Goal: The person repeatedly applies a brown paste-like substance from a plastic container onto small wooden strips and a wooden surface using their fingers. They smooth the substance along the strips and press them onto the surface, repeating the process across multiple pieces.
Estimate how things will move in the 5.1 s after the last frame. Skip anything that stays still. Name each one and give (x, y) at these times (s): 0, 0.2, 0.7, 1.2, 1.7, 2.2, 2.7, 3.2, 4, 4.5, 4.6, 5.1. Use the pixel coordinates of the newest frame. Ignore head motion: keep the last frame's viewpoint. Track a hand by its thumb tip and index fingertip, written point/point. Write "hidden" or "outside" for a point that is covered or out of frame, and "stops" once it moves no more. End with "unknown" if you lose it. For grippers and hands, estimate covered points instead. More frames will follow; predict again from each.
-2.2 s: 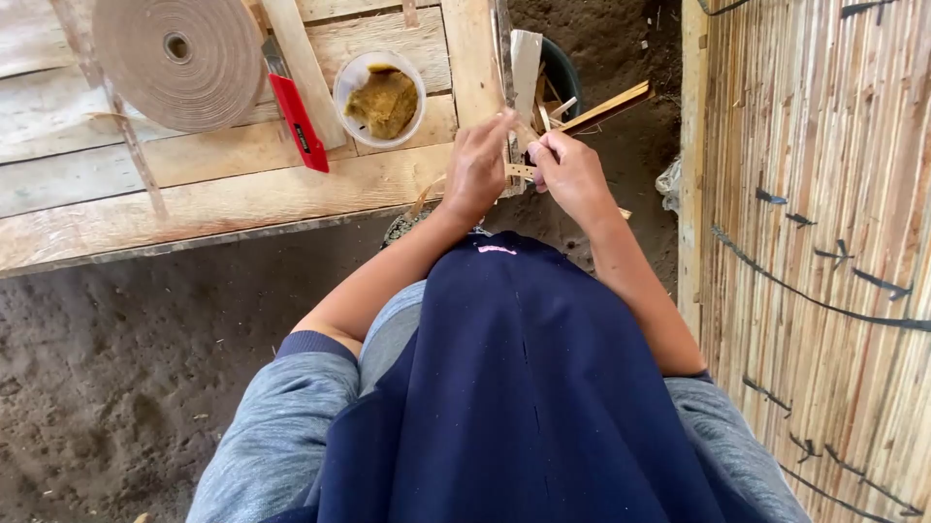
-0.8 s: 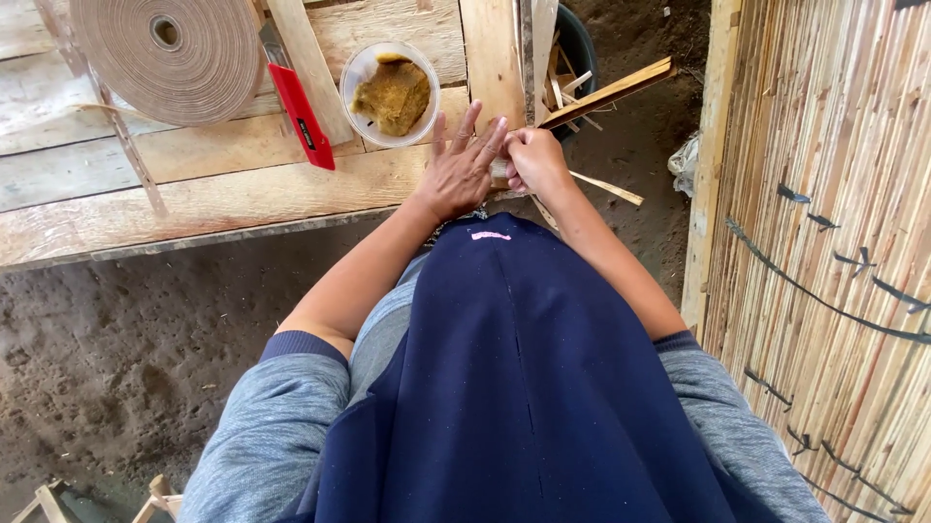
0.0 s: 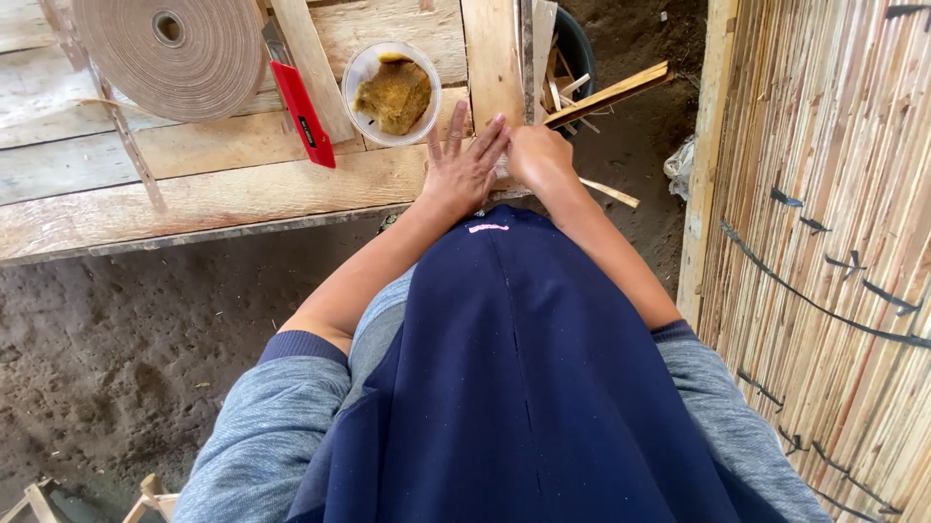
perforated brown paper tape strip: (509, 189) (558, 217) (542, 193) (499, 209) (498, 211) (498, 203) (497, 200) (474, 202) (457, 145) (434, 163) (423, 166) (401, 85)
left hand: (493, 170)/(509, 130) (501, 173)/(509, 134) (522, 182)/(538, 124) (486, 168)/(486, 159) (495, 156)/(481, 170) (491, 157)/(475, 165) (480, 178)/(482, 175) (458, 184)/(450, 172) (457, 169)/(454, 126) (442, 158)/(400, 89) (437, 164)/(380, 83) (371, 165)/(389, 189)
right hand: (508, 141)/(515, 159) (516, 147)/(513, 162) (545, 142)/(536, 140) (513, 124)/(511, 111) (509, 123)/(514, 106) (489, 74)/(471, 49) (467, 70)/(460, 39) (464, 76)/(460, 48) (476, 101)/(453, 105) (421, 151)/(425, 153) (408, 156)/(419, 160) outside

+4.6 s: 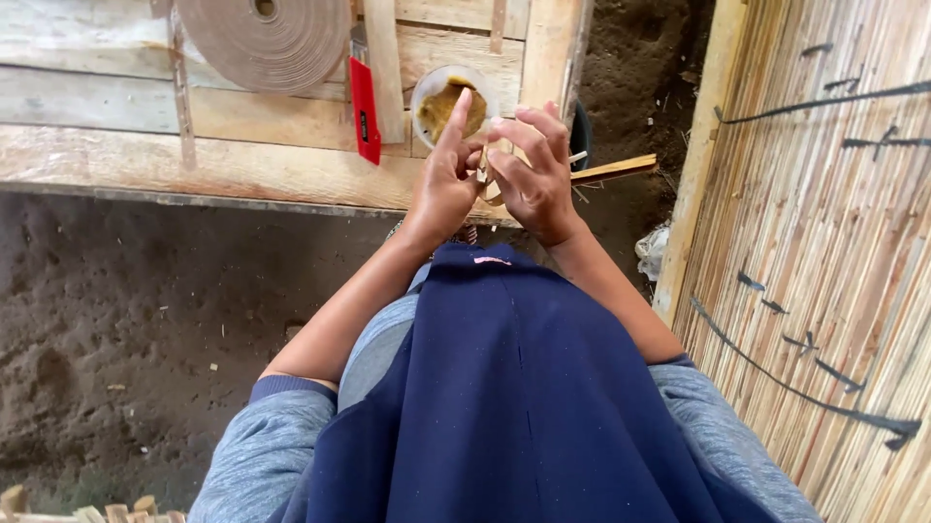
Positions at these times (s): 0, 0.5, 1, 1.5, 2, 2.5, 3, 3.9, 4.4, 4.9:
perforated brown paper tape strip: (487, 171) (477, 102) (457, 96) (406, 103) (491, 82) outside outside outside outside outside
left hand: (493, 176)/(464, 95) (429, 165)/(439, 191) (428, 141)/(437, 165) (389, 93)/(406, 130) outside outside outside outside outside outside
right hand: (486, 155)/(492, 162) (521, 41)/(538, 43) (434, 159)/(423, 115) (437, 167)/(436, 116) outside outside outside outside outside outside

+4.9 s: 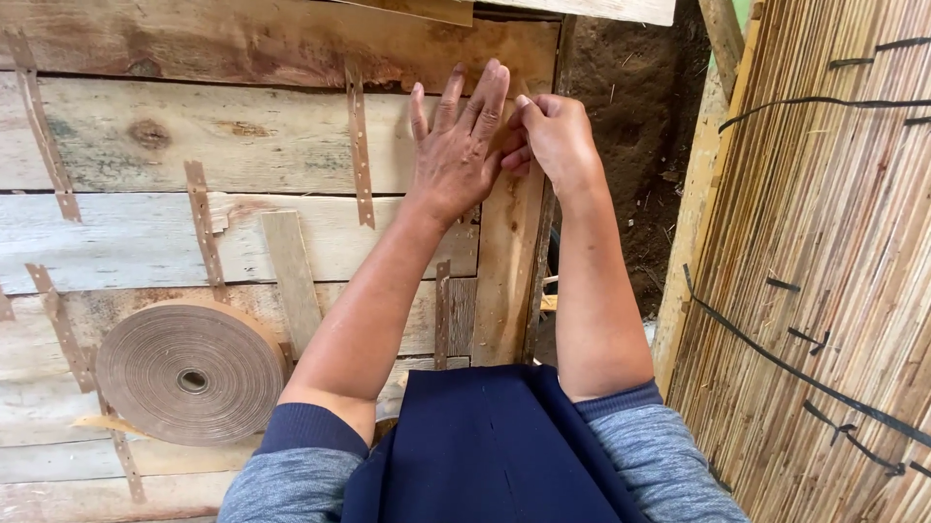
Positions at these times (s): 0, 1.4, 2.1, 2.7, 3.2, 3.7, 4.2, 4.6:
perforated brown paper tape strip: (535, 240) (524, 274) (535, 223) (505, 147) (509, 117) (509, 110) (494, 129) (468, 149)
left hand: (509, 148)/(500, 75) (509, 154)/(533, 99) (495, 161)/(541, 115) (494, 172)/(502, 128) (474, 159)/(497, 126) (479, 159)/(497, 125) (483, 149)/(484, 130) (490, 183)/(516, 167)
right hand: (517, 97)/(506, 126) (520, 132)/(519, 138) (599, 104)/(584, 103) (538, 74)/(537, 75) (530, 80)/(532, 81) (529, 66)/(563, 58) (503, 104)/(551, 61) (495, 111)/(548, 72)

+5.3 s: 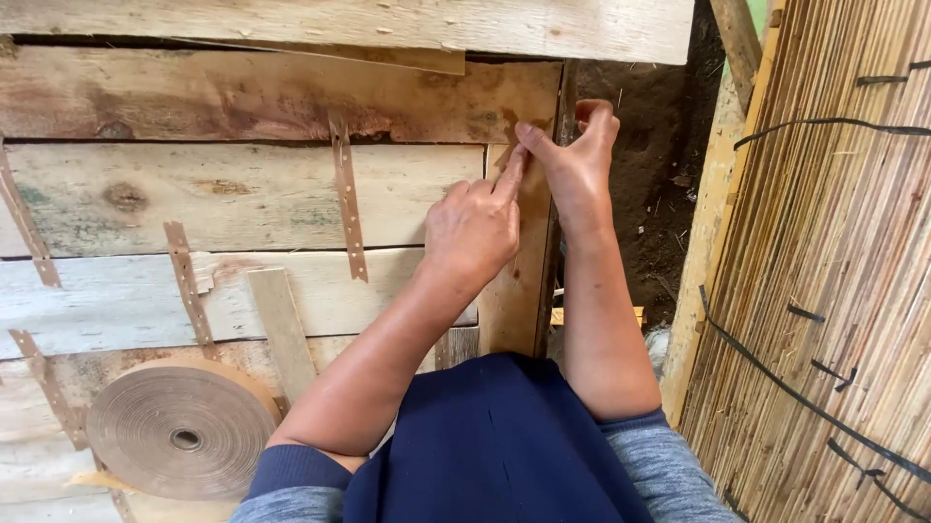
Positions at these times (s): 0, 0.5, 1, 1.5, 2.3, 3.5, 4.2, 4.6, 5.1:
perforated brown paper tape strip: (448, 337) (453, 194) (503, 272) outside (424, 471) outside outside outside (423, 450)
left hand: (511, 203)/(520, 147) (481, 213)/(495, 169) (477, 289)/(459, 221) outside/(412, 489) outside outside outside outside (369, 490)/(376, 506)
right hand: (515, 121)/(569, 108) (535, 104)/(564, 112) (534, 275)/(516, 259) outside (627, 360)/(698, 356) (375, 519)/(369, 466) outside (728, 520)/(662, 509) (397, 498)/(362, 482)

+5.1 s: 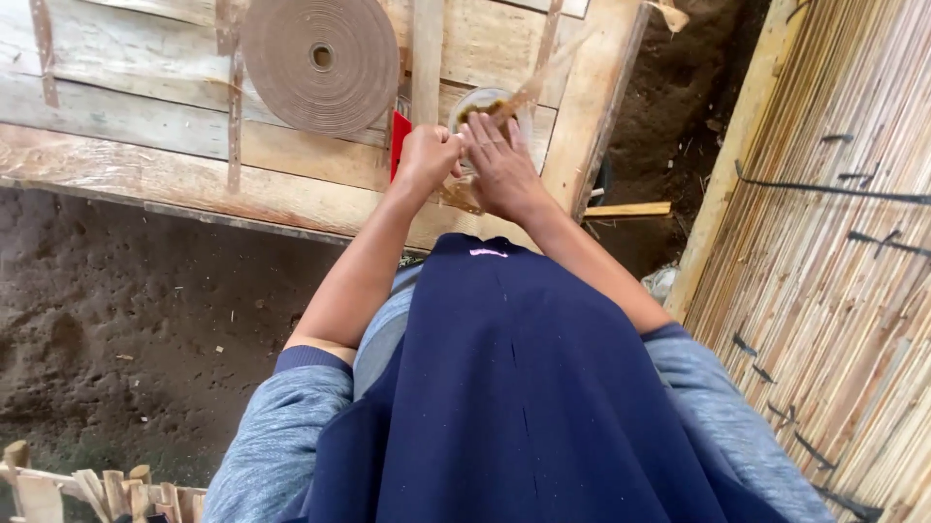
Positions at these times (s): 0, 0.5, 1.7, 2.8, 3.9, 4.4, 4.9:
perforated brown paper tape strip: (521, 99) (485, 79) (596, 181) (579, 139) outside outside outside
left hand: (462, 140)/(462, 163) (453, 86)/(466, 108) (603, 210)/(594, 166) (579, 155)/(579, 137) (659, 11)/(660, 34) (589, 46)/(594, 62) (591, 26)/(612, 40)
right hand: (474, 177)/(459, 126) (487, 165)/(472, 121) (599, 195)/(605, 189) (594, 122)/(595, 121) outside outside outside

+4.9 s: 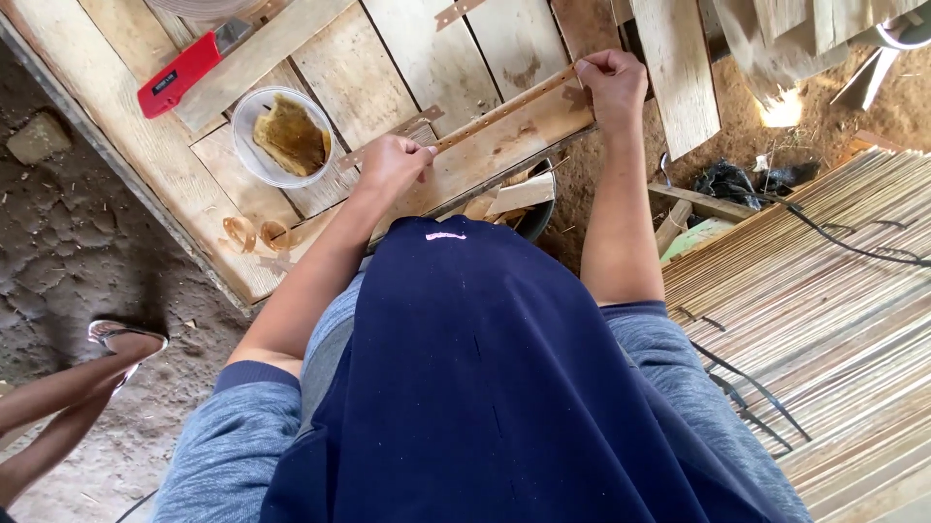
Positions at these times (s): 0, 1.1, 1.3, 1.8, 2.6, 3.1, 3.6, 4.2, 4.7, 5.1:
perforated brown paper tape strip: (473, 128) (473, 124) (473, 122) (471, 123) (468, 124) (467, 123) (463, 124) (465, 129) (454, 133) (437, 140)
left hand: (433, 150)/(434, 175) (439, 142)/(426, 167) (438, 141)/(424, 165) (439, 141)/(429, 164) (440, 141)/(429, 161) (438, 142)/(427, 165) (435, 140)/(426, 162) stops
right hand: (579, 67)/(578, 67) (580, 61)/(586, 62) (580, 62)/(603, 56) (578, 61)/(592, 62) (584, 60)/(590, 58) (572, 10)/(562, 5) outside (484, 31)/outside (453, 47)/outside (423, 69)/(429, 22)

